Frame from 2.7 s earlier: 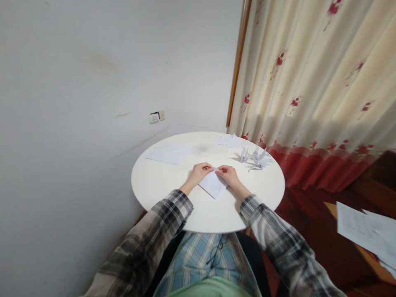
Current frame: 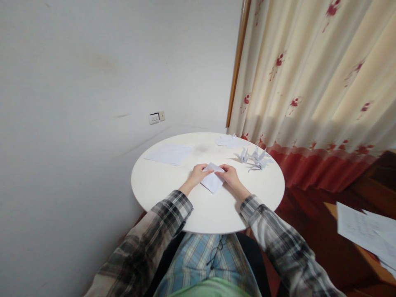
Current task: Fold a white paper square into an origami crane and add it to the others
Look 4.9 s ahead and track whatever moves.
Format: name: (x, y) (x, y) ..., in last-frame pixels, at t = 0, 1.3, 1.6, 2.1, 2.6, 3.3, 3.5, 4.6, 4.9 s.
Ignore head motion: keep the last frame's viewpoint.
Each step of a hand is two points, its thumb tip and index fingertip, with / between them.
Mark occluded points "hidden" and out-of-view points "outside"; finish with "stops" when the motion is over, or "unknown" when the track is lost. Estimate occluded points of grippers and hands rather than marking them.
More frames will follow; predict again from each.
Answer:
folded white origami paper: (212, 178) (212, 169) (213, 170) (214, 167) (211, 165) (212, 164) (212, 167) (220, 164) (221, 163)
left hand: (214, 171)/(212, 171) (210, 164)/(209, 165) (210, 164)/(210, 165) (207, 162)/(208, 163) (204, 159)/(204, 162) (212, 166)/(213, 162) (213, 169)/(213, 165) (216, 171)/(211, 173) (214, 169)/(212, 173)
right hand: (217, 172)/(217, 171) (223, 166)/(221, 166) (224, 165)/(221, 165) (226, 164)/(223, 164) (223, 167)/(220, 163) (223, 167)/(221, 164) (221, 170)/(220, 166) (226, 164)/(227, 166) (230, 164)/(228, 163)

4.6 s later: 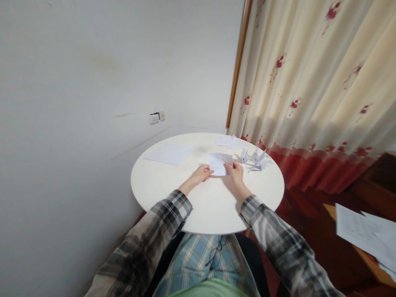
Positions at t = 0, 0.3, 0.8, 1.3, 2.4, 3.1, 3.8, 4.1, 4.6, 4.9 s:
folded white origami paper: (220, 164) (221, 163) (221, 169) (219, 168) (214, 169) (216, 166) (212, 169) (213, 169) (217, 164) (217, 164)
left hand: (216, 172)/(211, 174) (214, 170)/(212, 173) (209, 169)/(212, 164) (206, 172)/(215, 166) (209, 165)/(208, 164) (214, 171)/(213, 167) (205, 166)/(204, 163) (204, 165)/(204, 162) (211, 170)/(213, 159) (213, 173)/(215, 162)

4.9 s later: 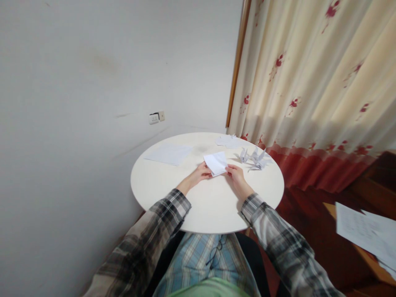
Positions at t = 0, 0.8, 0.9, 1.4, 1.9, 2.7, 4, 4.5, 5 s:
folded white origami paper: (217, 163) (214, 170) (213, 171) (212, 173) (211, 177) (215, 172) (215, 172) (213, 174) (213, 175)
left hand: (213, 173)/(215, 162) (209, 165)/(207, 161) (208, 164)/(206, 162) (208, 165)/(206, 167) (210, 173)/(211, 170) (214, 177)/(218, 174) (213, 176)/(213, 167) (210, 173)/(212, 166) (212, 176)/(216, 172)
right hand: (225, 169)/(225, 166) (223, 170)/(223, 166) (223, 168)/(222, 164) (217, 172)/(217, 168) (216, 174)/(215, 173) (220, 170)/(217, 172) (224, 167)/(221, 163) (225, 172)/(216, 169) (223, 172)/(217, 171)

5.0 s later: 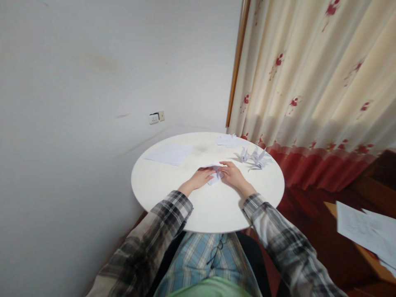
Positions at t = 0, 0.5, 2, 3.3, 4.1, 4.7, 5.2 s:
right hand: (223, 172)/(218, 171) (222, 172)/(218, 171) (222, 170)/(219, 171) (219, 175)/(222, 158) (214, 180)/(217, 164) (211, 184)/(216, 163) (212, 185)/(215, 163)

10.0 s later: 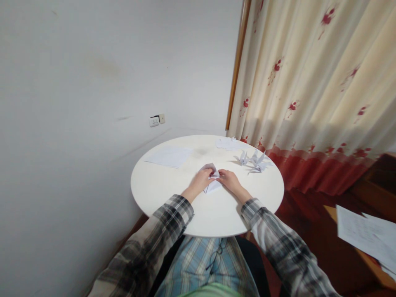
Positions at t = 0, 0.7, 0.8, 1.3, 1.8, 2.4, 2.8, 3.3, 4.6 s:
left hand: (215, 179)/(214, 175) (215, 180)/(215, 175) (215, 180)/(215, 175) (218, 182)/(221, 181) (215, 190)/(222, 181) (215, 193)/(221, 181) (217, 185)/(220, 182) (217, 183)/(220, 182) (216, 175)/(214, 178)

